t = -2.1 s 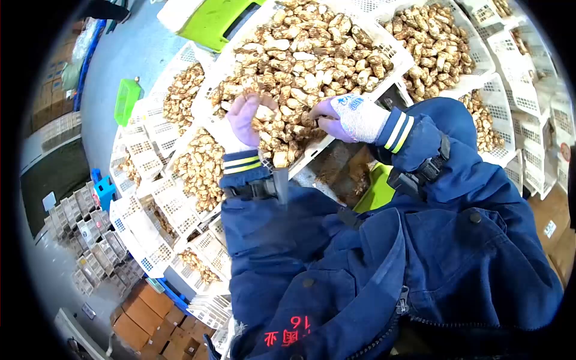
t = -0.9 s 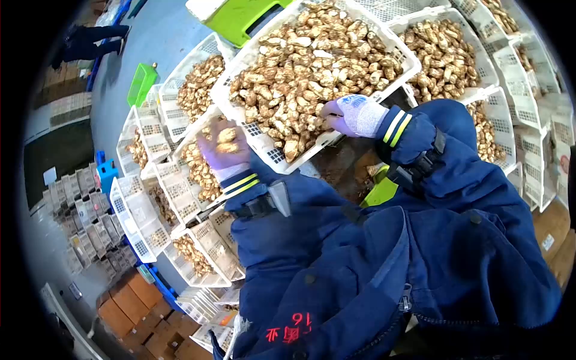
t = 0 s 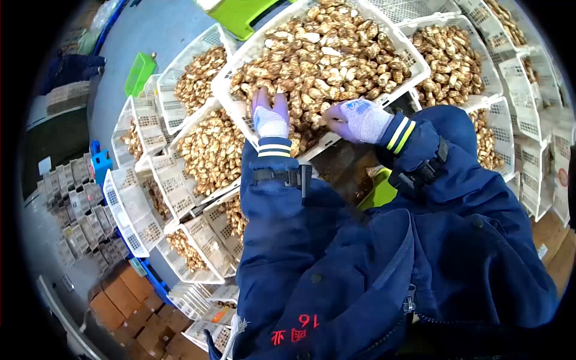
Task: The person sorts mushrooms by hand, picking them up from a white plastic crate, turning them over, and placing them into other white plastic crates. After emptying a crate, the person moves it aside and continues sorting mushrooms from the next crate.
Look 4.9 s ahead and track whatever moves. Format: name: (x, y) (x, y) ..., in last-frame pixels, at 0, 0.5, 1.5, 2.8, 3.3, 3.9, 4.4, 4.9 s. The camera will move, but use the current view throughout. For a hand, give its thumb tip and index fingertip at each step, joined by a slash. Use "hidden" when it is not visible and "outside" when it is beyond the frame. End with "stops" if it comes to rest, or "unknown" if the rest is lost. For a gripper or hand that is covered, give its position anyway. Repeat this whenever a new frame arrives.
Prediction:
handful of brown and white mushrooms: hidden hidden hidden (286, 67) (289, 63) (292, 58) (277, 82) (262, 110)
left hand: (280, 95)/(264, 86) (310, 54)/(316, 44) (275, 80)/(274, 72) (289, 60)/(293, 50) (292, 76)/(294, 65) (298, 63)/(291, 49) (336, 76)/(324, 71) (239, 92)/(257, 77)
right hand: (331, 125)/(328, 120) (341, 119)/(336, 112) (341, 121)/(336, 116) (343, 122)/(339, 117) (345, 124)/(341, 118) (345, 133)/(345, 127) (345, 133)/(344, 127) (345, 138)/(346, 135)

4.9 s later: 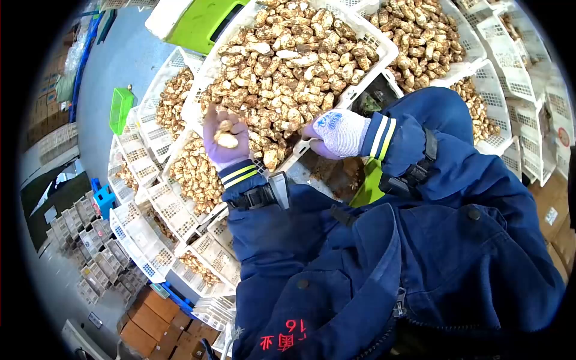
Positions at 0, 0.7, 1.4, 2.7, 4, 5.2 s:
left hand: (199, 124)/(214, 104) (282, 114)/(287, 98) (260, 105)/(248, 91) (286, 102)/(289, 88) (337, 47)/(330, 36) (256, 118)/(271, 97)
right hand: (314, 145)/(315, 140) (312, 145)/(312, 139) (317, 153)/(309, 146) (322, 156)/(320, 150) (328, 163)/(326, 155) (300, 68)/(299, 52)

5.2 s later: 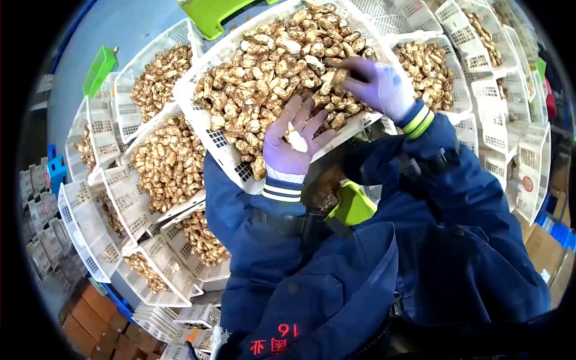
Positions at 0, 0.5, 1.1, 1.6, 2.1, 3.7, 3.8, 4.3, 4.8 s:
handful of brown and white mushrooms: (296, 139) (288, 136) (298, 128) (289, 126) (219, 104) hidden hidden hidden hidden
handful of brown and white mushrooms: hidden hidden hidden hidden hidden (276, 140) (275, 142) (262, 141) (254, 137)
left hand: (280, 117)/(300, 100) (271, 117)/(288, 102) (282, 117)/(290, 100) (267, 118)/(279, 98) (189, 102)/(208, 82) (266, 115)/(270, 103) (260, 113)/(265, 100) (242, 121)/(253, 108) (239, 121)/(245, 105)
right hand: (343, 82)/(342, 66) (336, 61)/(337, 56) (315, 62)/(315, 45) (284, 47)/(286, 33) (329, 64)/(307, 65) (286, 62)/(294, 53) (276, 72)/(283, 64) (242, 75)/(235, 67) (270, 88)/(259, 74)

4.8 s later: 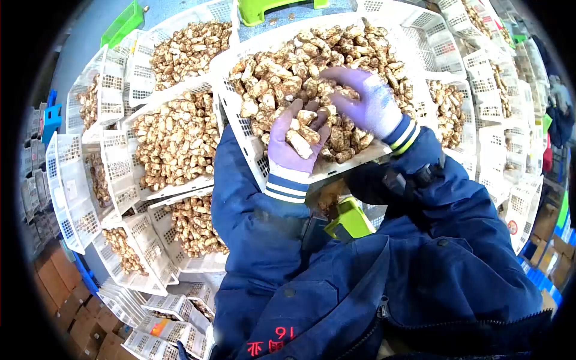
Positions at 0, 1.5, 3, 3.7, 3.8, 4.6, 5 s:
handful of brown and white mushrooms: (302, 135) (270, 139) hidden hidden hidden hidden hidden
left hand: (293, 115)/(301, 100) (241, 119)/(250, 106) (285, 122)/(293, 116) (274, 118)/(269, 104) (284, 120)/(282, 105) (317, 89)/(307, 77) (324, 68)/(316, 52)
right hand: (333, 92)/(326, 75) (238, 80)/(224, 69) (263, 101)/(249, 85) (376, 89)/(371, 74) (363, 107)/(356, 92) (349, 174)/(353, 168) (362, 172)/(364, 166)

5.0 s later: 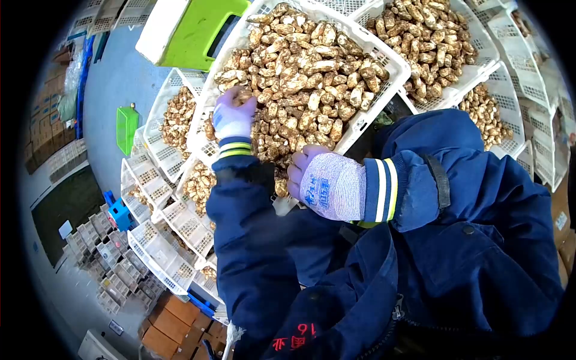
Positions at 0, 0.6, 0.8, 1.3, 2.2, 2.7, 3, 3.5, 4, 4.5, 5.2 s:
handful of brown and white mushrooms: (241, 96) (235, 87) (234, 96) (238, 76) (235, 125) (255, 127) (224, 171) (271, 205) (211, 266) hidden hidden
left hand: (249, 100)/(236, 90) (246, 87)/(226, 84) (242, 98)/(226, 94) (238, 85)/(231, 71) (219, 128)/(229, 104) (266, 145)/(261, 122) (221, 159)/(212, 142) (270, 205)/(261, 185) (197, 272)/(203, 263) (220, 190)/(218, 175) (258, 150)/(258, 146)
right hand: (309, 191)/(307, 185) (308, 184)/(306, 179) (309, 186)/(309, 184) (311, 185)/(309, 179) (318, 195)/(317, 191) (268, 123)/(262, 103) (267, 125)/(271, 117) (240, 199)/(234, 188) (262, 181)/(256, 165) (296, 225)/(297, 213) (318, 195)/(322, 189)

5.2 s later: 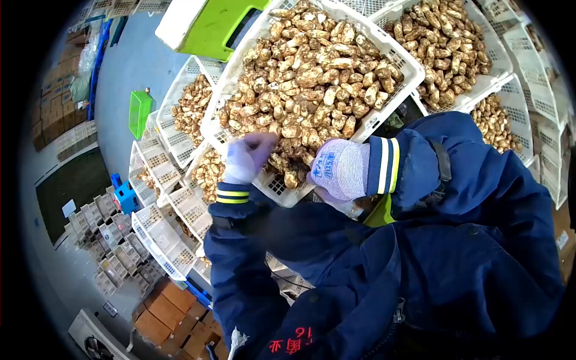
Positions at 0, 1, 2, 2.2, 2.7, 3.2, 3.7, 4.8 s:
handful of brown and white mushrooms: hidden hidden (254, 64) (197, 103) hidden hidden hidden hidden
left hand: (272, 139)/(271, 135) (270, 66)/(257, 71) (261, 64)/(251, 58) (183, 98)/(187, 92) (266, 56)/(263, 41) (243, 58)/(245, 51) (281, 79)/(276, 80) (280, 56)/(274, 39)
right hand: (327, 186)/(331, 181) (324, 184)/(325, 176) (334, 180)/(334, 174) (330, 180)/(331, 173) (338, 179)/(329, 168) (339, 183)/(332, 173) (331, 178)/(324, 172) (337, 180)/(336, 171)

